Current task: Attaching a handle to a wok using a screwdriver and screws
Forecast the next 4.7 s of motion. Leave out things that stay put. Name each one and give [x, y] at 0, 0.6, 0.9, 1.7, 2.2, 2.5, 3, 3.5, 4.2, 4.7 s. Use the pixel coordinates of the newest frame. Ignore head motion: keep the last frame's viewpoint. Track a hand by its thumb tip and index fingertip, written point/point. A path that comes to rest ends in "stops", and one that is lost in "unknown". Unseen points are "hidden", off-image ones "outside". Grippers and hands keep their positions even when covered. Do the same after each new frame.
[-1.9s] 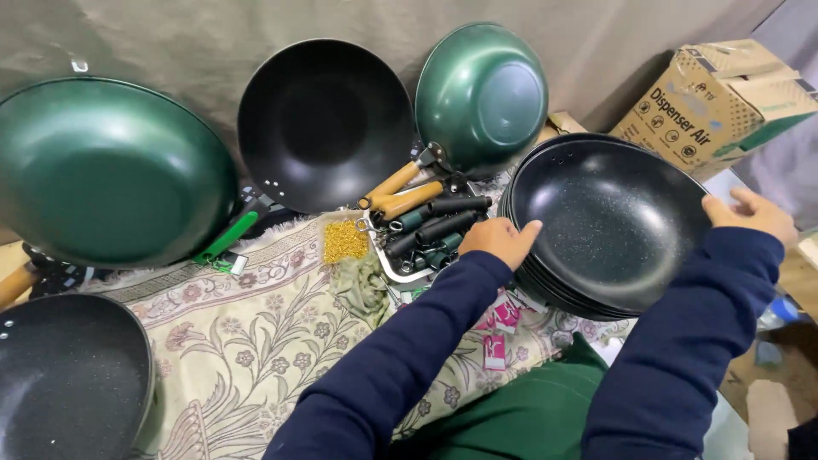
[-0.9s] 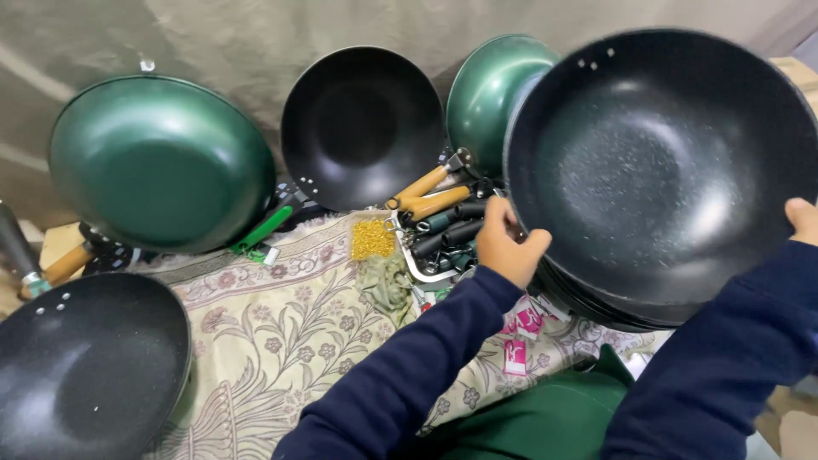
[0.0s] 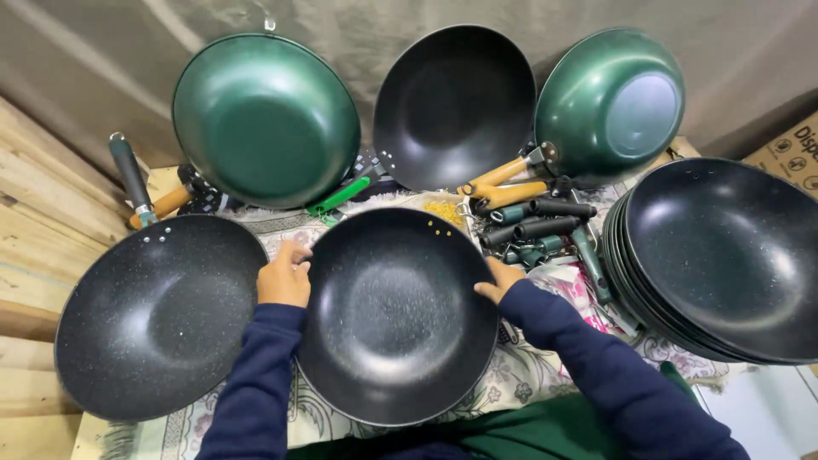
green wok with black speckled interior: [396, 314] [398, 322] [392, 318] [385, 314] stops
shiny metal handle bracket: hidden hidden hidden hidden hidden hidden hidden [484, 230] [483, 235] [504, 233]
left hand: [305, 262]/[303, 260] [386, 255]/[372, 218] [447, 249]/[418, 213] [473, 257]/[448, 232] [480, 228]/[478, 216] [476, 225]/[473, 224] [491, 212]/[478, 223] [468, 215]/[471, 228] [473, 248]/[471, 244] [514, 307]/[459, 270]
right hand: [473, 283]/[482, 266] [482, 269]/[478, 260] [484, 293]/[488, 288] [481, 306]/[490, 303] [502, 233]/[499, 228] [489, 235]/[490, 226] [490, 234]/[491, 217] [490, 237]/[487, 234] [483, 248]/[482, 233] [492, 241]/[498, 234]

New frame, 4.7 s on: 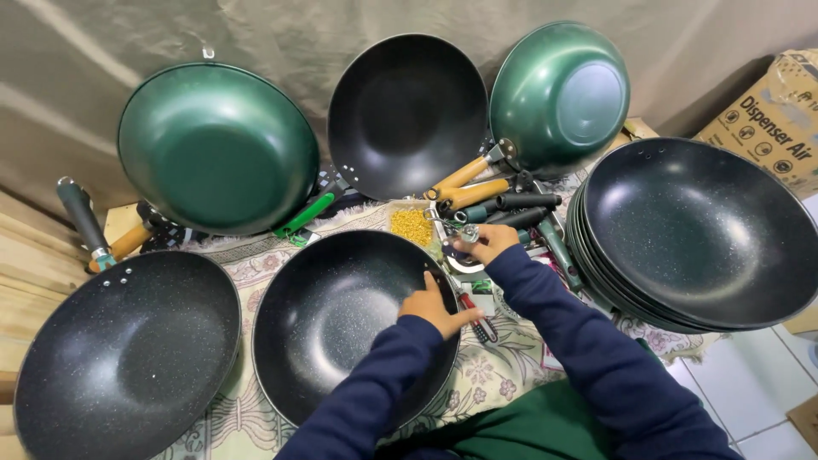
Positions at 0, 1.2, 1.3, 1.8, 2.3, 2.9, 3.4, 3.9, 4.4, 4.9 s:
green wok with black speckled interior: [355, 330] [383, 312] [384, 314] [379, 308] [377, 313] [374, 311] [363, 320] [356, 307] [347, 296] [348, 292]
shiny metal handle bracket: [464, 234] [482, 231] [487, 230] [452, 311] [428, 309] [414, 308] [386, 318] [362, 298] [363, 295] [370, 301]
left hand: [479, 306]/[425, 276] [405, 326]/[394, 333] [402, 325]/[392, 332] [381, 322]/[372, 326] [381, 320]/[373, 327] [393, 328]/[375, 330] [368, 340]/[347, 340] [346, 326]/[325, 321] [347, 315]/[331, 323] [355, 319]/[336, 321]
right hand: [452, 243]/[459, 236] [461, 227]/[454, 227] [463, 224]/[458, 222] [429, 304]/[425, 305] [409, 312]/[402, 296] [407, 304]/[395, 305] [406, 330]/[389, 286] [380, 312]/[375, 280] [376, 298]/[375, 268] [386, 301]/[390, 277]

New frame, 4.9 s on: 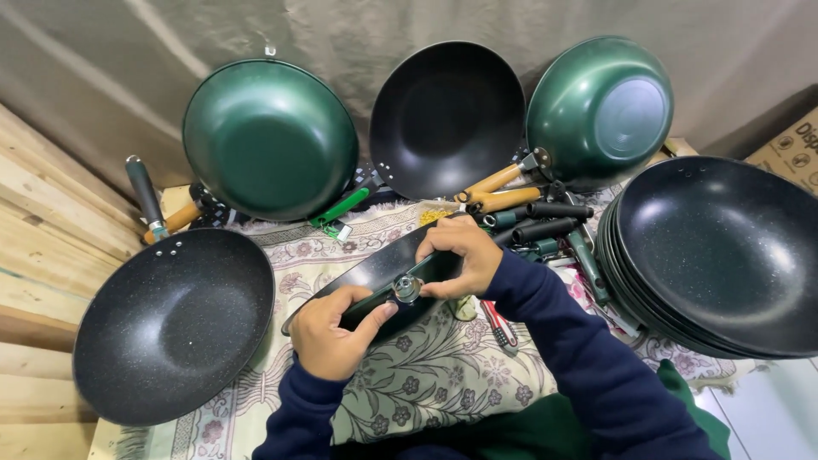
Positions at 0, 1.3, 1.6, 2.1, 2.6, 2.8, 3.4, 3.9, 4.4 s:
left hand: [391, 305]/[372, 305] [379, 299]/[368, 305] [381, 298]/[369, 303] [381, 298]/[369, 303] [381, 298]/[369, 305] [381, 299]/[370, 305] [397, 309]/[378, 311] [402, 310]/[380, 312] [404, 315]/[383, 311]

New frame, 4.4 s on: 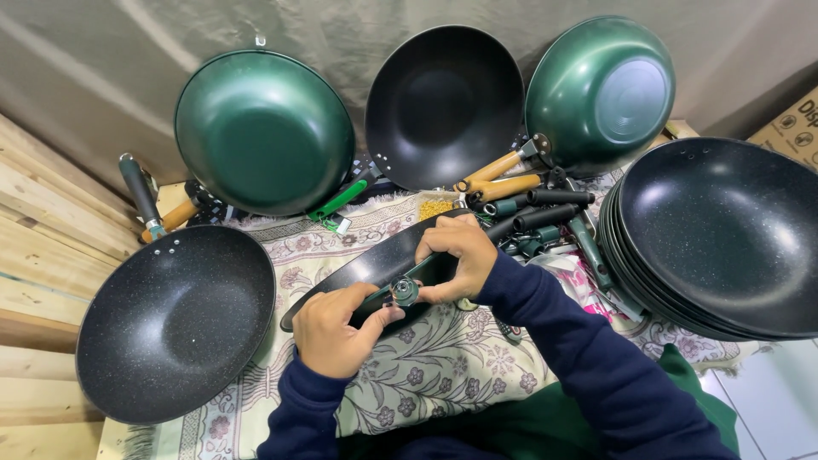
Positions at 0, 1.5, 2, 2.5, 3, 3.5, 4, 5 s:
green wok with black speckled interior: [383, 276] [385, 275] [385, 274] [385, 274] [384, 273] [385, 273] [386, 273] [402, 260]
shiny metal handle bracket: [404, 293] [404, 293] [404, 292] [405, 291] [403, 291] [404, 291] [407, 291] [387, 278]
left hand: [403, 308]/[381, 304] [402, 307]/[382, 308] [398, 301]/[380, 306] [400, 300]/[381, 304] [397, 300]/[379, 304] [399, 300]/[382, 304] [405, 303]/[385, 306] [392, 292]/[370, 295]
right hand: [414, 298]/[427, 271] [414, 298]/[427, 273] [413, 298]/[427, 272] [416, 295]/[429, 269] [416, 297]/[427, 269] [417, 297]/[428, 270] [418, 297]/[430, 270] [505, 220]/[508, 207]

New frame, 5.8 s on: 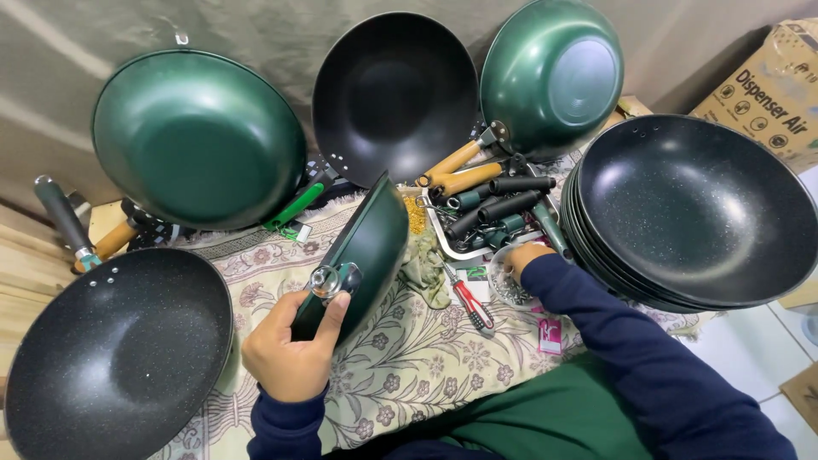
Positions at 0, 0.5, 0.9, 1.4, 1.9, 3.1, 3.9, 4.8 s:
green wok with black speckled interior: [360, 258] [352, 262] [353, 259] [359, 263] [341, 265] [322, 294] stops
shiny metal handle bracket: [332, 280] [334, 281] [335, 278] [341, 275] [353, 280] [375, 295] stops
small silver screw: hidden hidden hidden [499, 253] [397, 205] hidden hidden hidden
left hand: [344, 295]/[324, 304] [342, 297]/[323, 305] [344, 297]/[324, 307] [347, 294]/[327, 305] [357, 299]/[333, 300] [367, 308]/[348, 305] stops
right hand: [516, 274]/[504, 273] [510, 277]/[508, 270] [513, 284]/[508, 280] [508, 255]/[500, 253] [408, 213]/[403, 202] [375, 290]/[355, 300] [376, 281]/[351, 301] [357, 288]/[328, 295]

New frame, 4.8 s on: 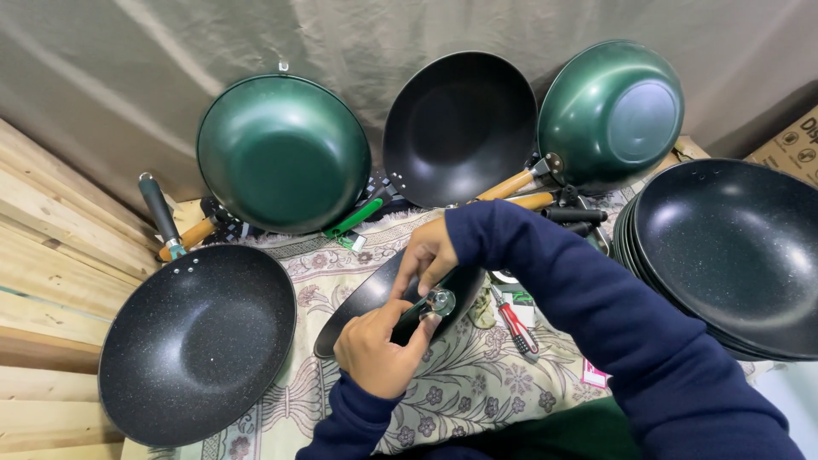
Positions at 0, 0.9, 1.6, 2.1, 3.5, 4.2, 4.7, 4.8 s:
green wok with black speckled interior: [394, 299] [412, 279] [424, 276] [425, 264] [412, 259] stops
shiny metal handle bracket: [438, 303] [447, 310] [456, 310] [421, 295] [414, 296] [430, 303] stops
left hand: [432, 315]/[411, 313] [446, 318]/[412, 340] [453, 320]/[436, 334] [432, 306]/[426, 313] [425, 304]/[411, 329] [438, 311]/[442, 295] [441, 310]/[433, 320] [441, 311]/[430, 326]
right hand: [423, 296]/[393, 300] [457, 291]/[394, 272] [475, 289]/[418, 276] [516, 260]/[513, 242] [522, 296]/[524, 293] [452, 297]/[455, 294] [450, 303]/[457, 301] [450, 305]/[458, 304]

